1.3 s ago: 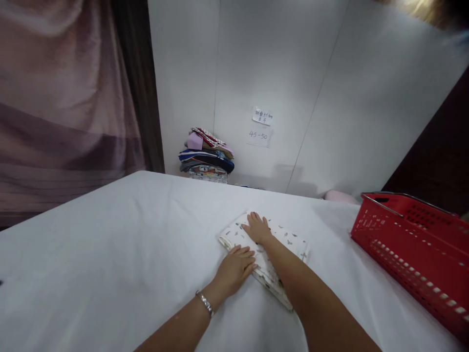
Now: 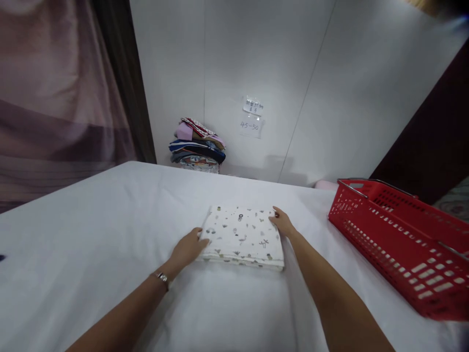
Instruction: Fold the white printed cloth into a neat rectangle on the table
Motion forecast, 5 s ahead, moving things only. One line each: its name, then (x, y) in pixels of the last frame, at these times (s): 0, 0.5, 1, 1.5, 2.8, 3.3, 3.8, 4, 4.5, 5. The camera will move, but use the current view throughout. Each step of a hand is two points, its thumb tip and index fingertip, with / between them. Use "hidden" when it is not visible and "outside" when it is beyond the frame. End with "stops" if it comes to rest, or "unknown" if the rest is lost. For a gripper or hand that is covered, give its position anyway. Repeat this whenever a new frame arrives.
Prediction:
left hand: (208, 237)/(204, 229) (207, 237)/(203, 238) (206, 239)/(200, 232) (219, 254)/(221, 250) (223, 256)/(225, 250) (229, 256)/(232, 254) (229, 256)/(232, 257) (229, 260)/(231, 262) (229, 258)/(233, 257) (229, 259)/(233, 257)
right hand: (271, 217)/(274, 208) (281, 246)/(280, 251) (286, 253)/(289, 264) (283, 254)/(289, 262) (284, 259)/(284, 262) (269, 260)/(264, 258) (273, 261)/(268, 261) (270, 265)/(266, 265) (280, 264)/(271, 259) (281, 261)/(275, 261)

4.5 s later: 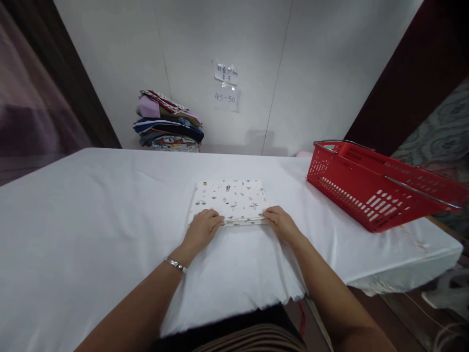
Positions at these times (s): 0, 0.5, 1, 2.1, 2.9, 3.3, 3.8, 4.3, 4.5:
right hand: (267, 218)/(260, 216) (268, 216)/(263, 217) (268, 216)/(262, 217) (270, 212)/(266, 214) (272, 211)/(265, 211) (275, 221)/(267, 217) stops

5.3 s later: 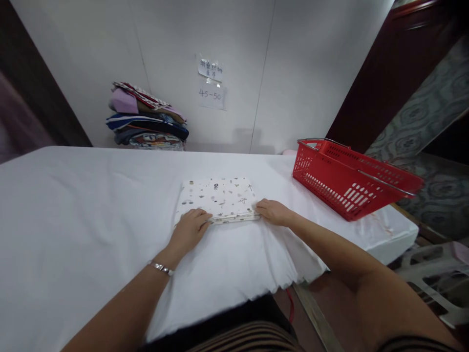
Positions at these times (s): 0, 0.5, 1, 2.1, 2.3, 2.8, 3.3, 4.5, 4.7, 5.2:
left hand: (208, 221)/(212, 218) (208, 221)/(213, 218) (226, 215)/(226, 219) (222, 215)/(226, 218) (220, 217)/(228, 219) (227, 217)/(227, 221) stops

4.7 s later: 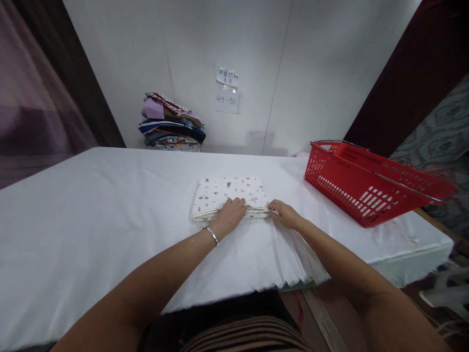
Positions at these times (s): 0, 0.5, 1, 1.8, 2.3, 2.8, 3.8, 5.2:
left hand: (237, 211)/(241, 214) (238, 212)/(241, 215) (236, 215)/(241, 218) (240, 214)/(238, 216) (245, 209)/(246, 213) (243, 216)/(245, 218) (208, 215)/(210, 218) (231, 207)/(230, 197)
right hand: (271, 213)/(266, 212) (271, 212)/(267, 210) (269, 215)/(266, 215) (266, 217)/(266, 219) (267, 216)/(265, 216) (266, 216)/(261, 213) (267, 216)/(262, 214) (243, 202)/(248, 193)

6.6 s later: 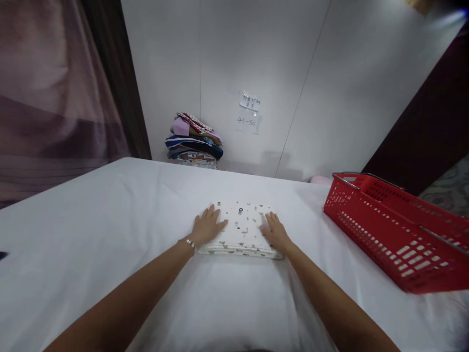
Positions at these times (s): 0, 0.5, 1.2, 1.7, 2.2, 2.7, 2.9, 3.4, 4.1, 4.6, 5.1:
left hand: (226, 220)/(220, 209) (216, 225)/(205, 219) (217, 227)/(216, 216) (229, 241)/(229, 227) (223, 226)/(218, 213) (221, 227)/(216, 215) (228, 218)/(221, 207) (231, 207)/(224, 198) (235, 233)/(232, 219) (233, 235)/(234, 230) (238, 245)/(237, 248)
right hand: (262, 225)/(265, 212) (272, 235)/(277, 224) (245, 255)/(243, 236) (240, 264)/(234, 246) (241, 268)/(234, 247) (250, 214)/(258, 206) (250, 217)/(258, 209) (250, 216)/(258, 208) (248, 222)/(254, 211) (255, 241)/(250, 237) (254, 249)/(251, 253)

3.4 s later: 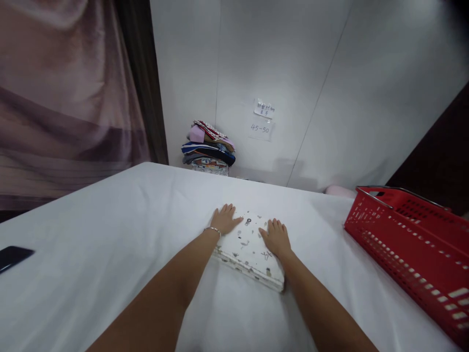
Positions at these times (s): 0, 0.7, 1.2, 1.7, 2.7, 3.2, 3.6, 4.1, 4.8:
left hand: (242, 218)/(235, 207) (245, 247)/(242, 231) (243, 251)/(245, 244) (249, 263)/(247, 265) (202, 246)/(208, 244) (194, 246)/(201, 246) (199, 249)/(202, 248) (197, 245)/(198, 245) (234, 258)/(237, 241)
right hand: (261, 229)/(270, 221) (259, 236)/(266, 224) (267, 261)/(261, 254) (267, 270)/(263, 273) (266, 281)/(257, 272) (266, 281)/(259, 272) (266, 280)/(258, 271) (266, 281)/(258, 272) (257, 251)/(256, 238)

